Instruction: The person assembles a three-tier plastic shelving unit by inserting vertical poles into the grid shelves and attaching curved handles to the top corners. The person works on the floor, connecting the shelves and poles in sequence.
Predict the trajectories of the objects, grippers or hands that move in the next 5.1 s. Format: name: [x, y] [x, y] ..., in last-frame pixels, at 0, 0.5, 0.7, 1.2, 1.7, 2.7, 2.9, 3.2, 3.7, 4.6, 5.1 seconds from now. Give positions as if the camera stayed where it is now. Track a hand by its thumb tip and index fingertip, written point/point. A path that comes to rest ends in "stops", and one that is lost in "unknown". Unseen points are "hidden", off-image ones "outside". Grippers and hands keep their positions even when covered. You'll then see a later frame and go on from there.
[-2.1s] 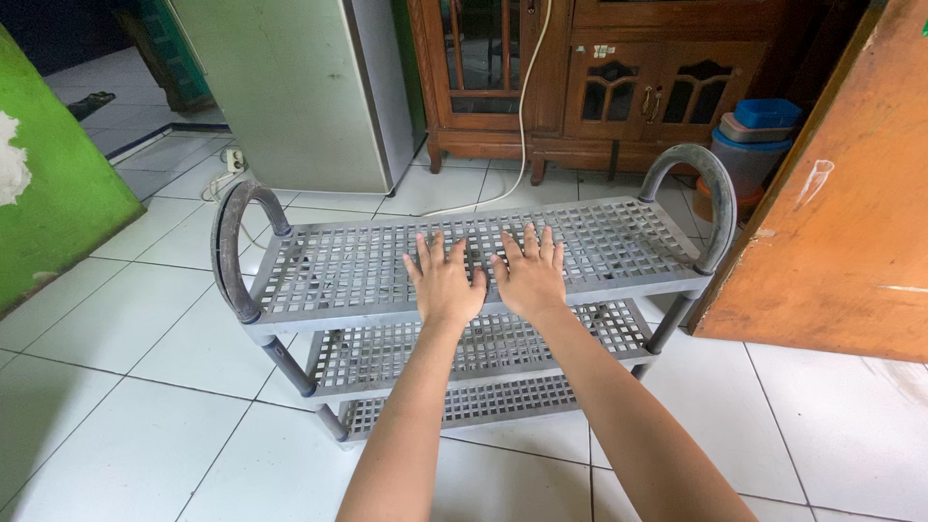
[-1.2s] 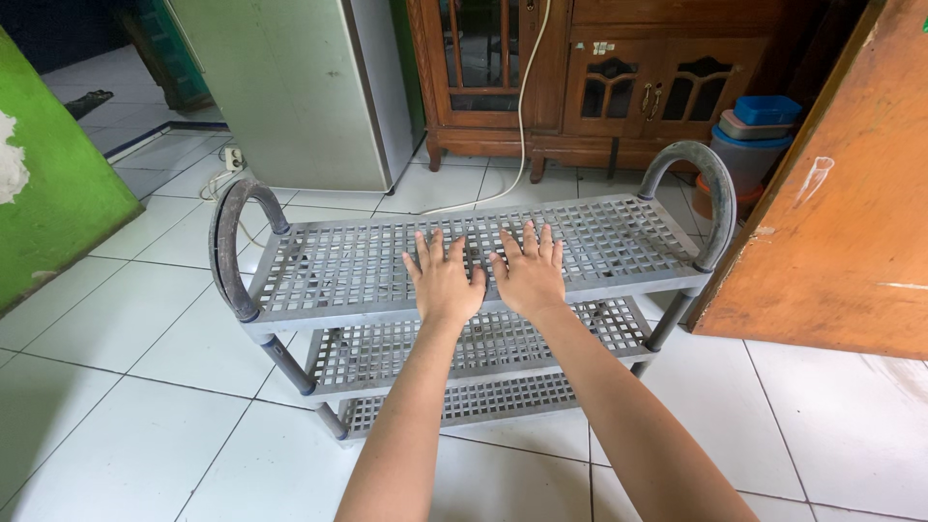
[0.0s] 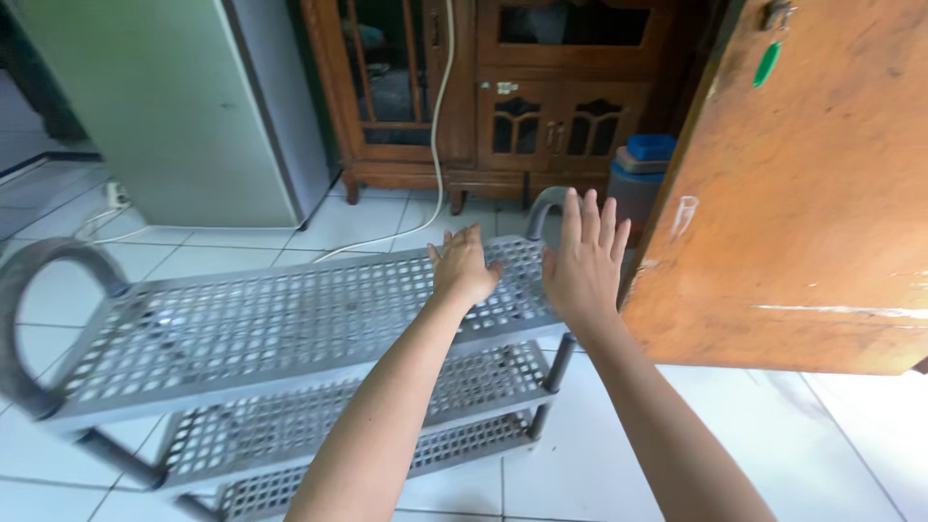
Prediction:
curved gray handle: [551, 197] [574, 202] [574, 200] [624, 183] [764, 276] [687, 491] stops
curved gray handle: [22, 268] [22, 268] [22, 268] [22, 268] [22, 268] [22, 268] [22, 268] [22, 268] [22, 268] [78, 277] [79, 276]
left hand: [498, 267]/[471, 222] [541, 226]/[520, 202] [539, 220]/[527, 210] [571, 202]/[560, 190] [681, 297]/[666, 265] [632, 510]/[622, 492] [637, 510]/[626, 493] [627, 479]/[632, 450] [501, 379]/[513, 338] [64, 390]/[21, 360] [66, 397]/[52, 382]
right hand: [549, 249]/[575, 191] [569, 306]/[597, 300] [571, 297]/[590, 291] [626, 291]/[637, 277] [768, 382]/[819, 359] outside outside [760, 521]/[775, 509] [611, 358]/[623, 346] [164, 290]/[180, 253] [141, 271]/[159, 248]

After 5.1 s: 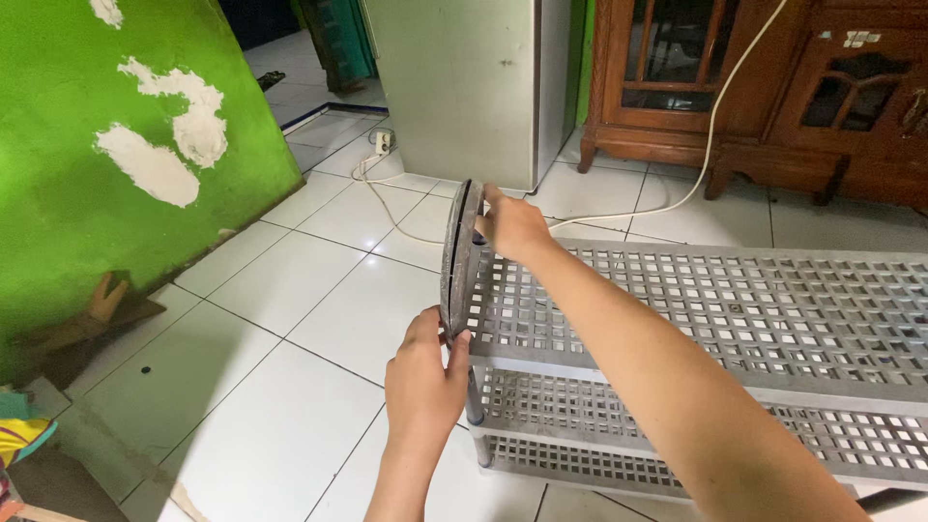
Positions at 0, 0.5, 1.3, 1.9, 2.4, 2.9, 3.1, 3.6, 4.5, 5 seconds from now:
curved gray handle: [463, 220] [459, 222] [479, 160] outside outside outside outside outside stops
left hand: [462, 334]/[448, 317] [451, 327]/[439, 307] [477, 308]/[465, 285] outside outside outside outside outside outside outside
right hand: [475, 221]/[487, 202] [475, 228]/[489, 211] [513, 235]/[551, 170] outside outside outside outside outside outside outside

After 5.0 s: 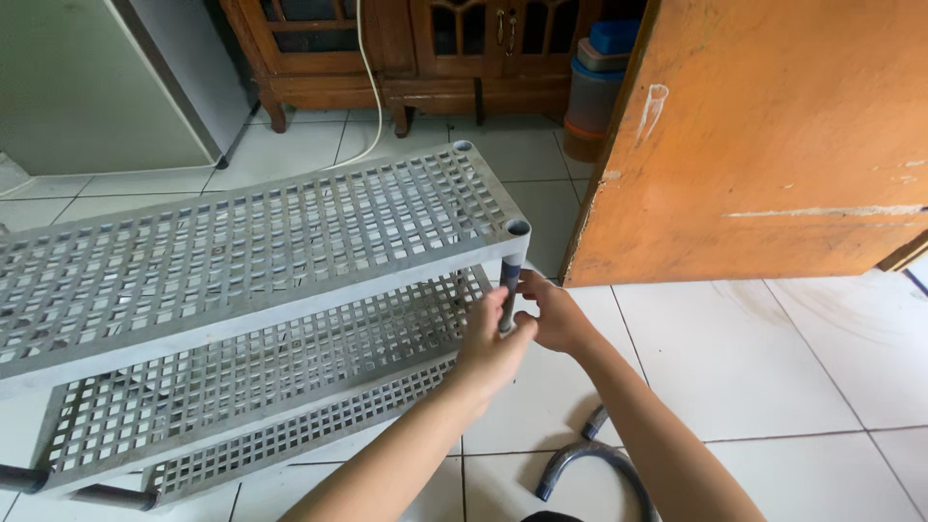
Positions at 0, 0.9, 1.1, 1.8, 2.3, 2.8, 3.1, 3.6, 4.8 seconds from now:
gray plastic grid shelf: [246, 254] [269, 282] [266, 284] [256, 286] [245, 279] [236, 258] [233, 270] [240, 278] [200, 291]
left hand: [529, 322]/[509, 295] [488, 169]/[457, 175] [482, 169]/[460, 180] [483, 169]/[461, 180] [480, 157]/[460, 168] [479, 129]/[458, 143] [483, 148]/[462, 160] [484, 174]/[463, 184] [15, 247]/outside
right hand: [521, 313]/[516, 279] [486, 210]/[482, 213] [485, 216]/[481, 218] [480, 230]/[477, 227] [484, 236]/[480, 228] [482, 240]/[478, 229] [481, 243]/[477, 230] [484, 247]/[479, 228] [82, 338]/[74, 255]

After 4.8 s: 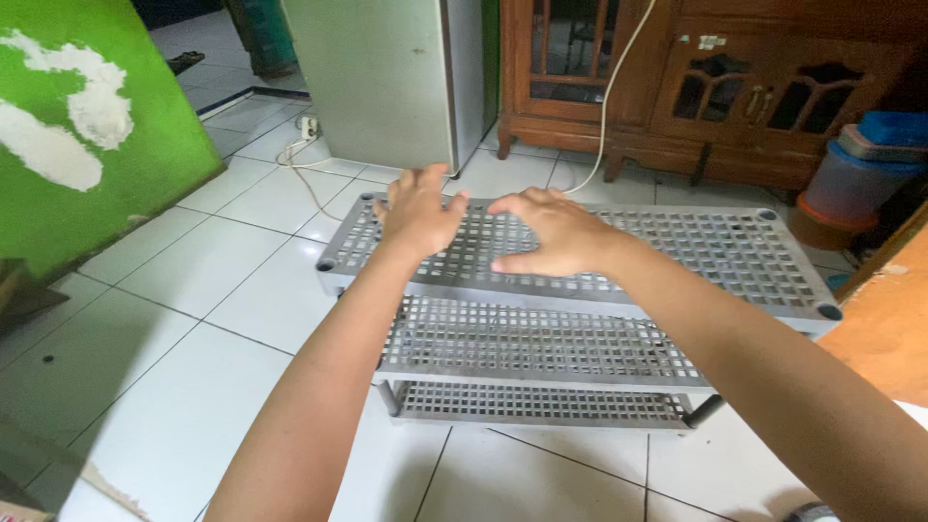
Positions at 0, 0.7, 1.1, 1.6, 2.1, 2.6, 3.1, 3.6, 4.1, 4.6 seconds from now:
gray plastic grid shelf: [573, 258] [594, 267] [593, 274] [574, 253] [701, 229] outside outside outside outside outside
left hand: [463, 197]/[440, 166] [324, 236]/[311, 226] [488, 329]/[517, 254] [478, 314]/[519, 250] [575, 294]/[635, 215] outside outside outside outside outside
right hand: [497, 266]/[496, 212] [513, 198]/[532, 197] [562, 198]/[586, 213] [566, 197]/[575, 199] [722, 154]/[727, 158] outside outside outside outside outside

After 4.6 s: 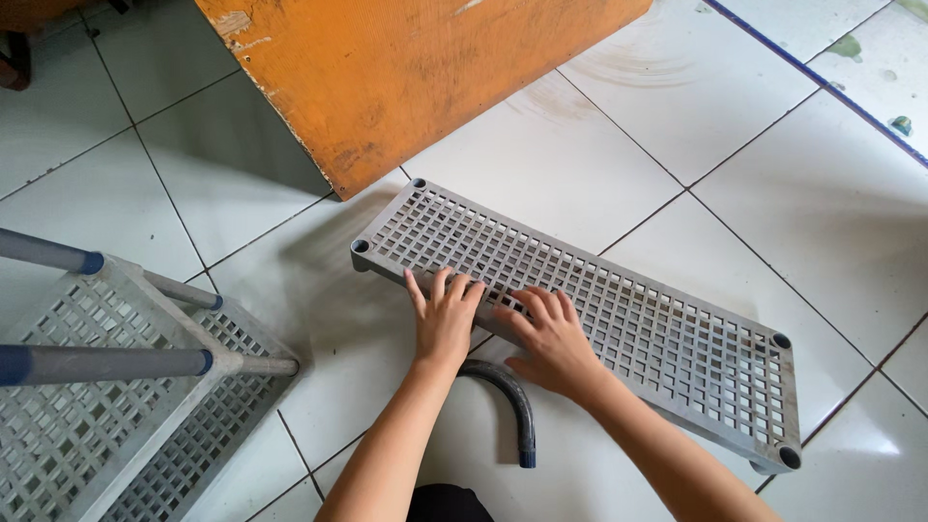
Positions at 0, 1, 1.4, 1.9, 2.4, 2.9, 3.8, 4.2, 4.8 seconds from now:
gray plastic grid shelf: [573, 312] [592, 289] [606, 291] [519, 364] stops
gray pole with blue ends: [102, 364] [102, 364] [102, 364] [102, 364] [69, 349] [223, 245] [366, 353] [367, 362] [367, 362]
gray pole with blue ends: [49, 252] [49, 252] [49, 252] [49, 252] [49, 252] [49, 252] [49, 252] [49, 252] outside
left hand: [467, 305]/[479, 283] [412, 370]/[386, 338] [325, 420]/[320, 390] [230, 442]/[156, 404] [240, 451]/[160, 407] [248, 449]/[171, 403] [235, 452]/[161, 414] [128, 325]/[24, 288] [151, 289]/[89, 260]
right hand: [510, 360]/[499, 312] [531, 317]/[511, 291] [549, 313]/[528, 288] [291, 346]/[296, 273] [93, 312]/[132, 338] [250, 206]/[266, 220] [359, 305]/[381, 278] [57, 284]/[48, 180] outside

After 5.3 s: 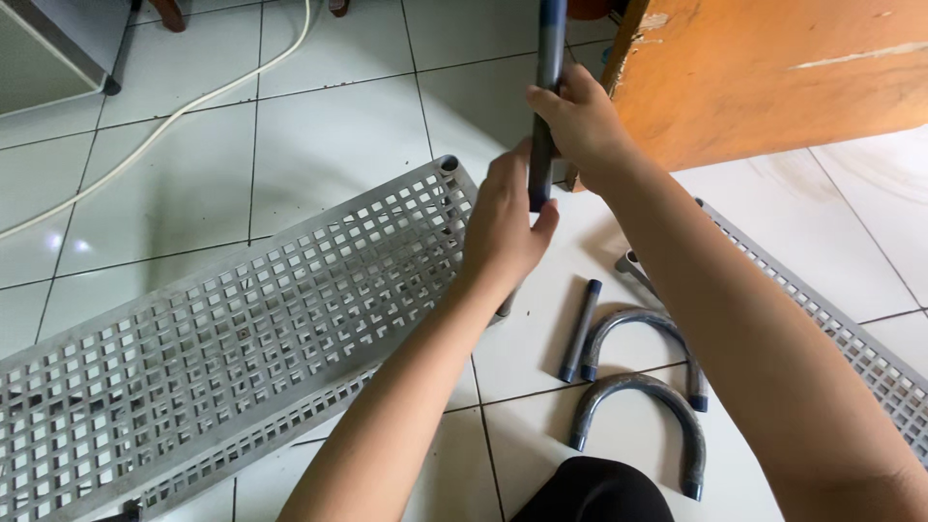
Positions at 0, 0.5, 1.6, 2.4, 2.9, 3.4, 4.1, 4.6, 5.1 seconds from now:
gray pole with blue ends: [547, 101] [587, 288] [569, 330] stops
gray pole with blue ends: hidden hidden outside outside outside outside [379, 338] [567, 366] [584, 357]
left hand: [551, 206]/[528, 139] [577, 346]/[574, 305] [520, 367]/[516, 324] outside outside outside [379, 428]/[353, 384] [526, 414]/[517, 374] [556, 406]/[550, 360]
right hand: [531, 91]/[542, 87] [575, 283]/[602, 243] [597, 244]/[610, 221] outside outside outside [375, 387]/[378, 354] [559, 355]/[594, 330] [569, 367]/[593, 331]

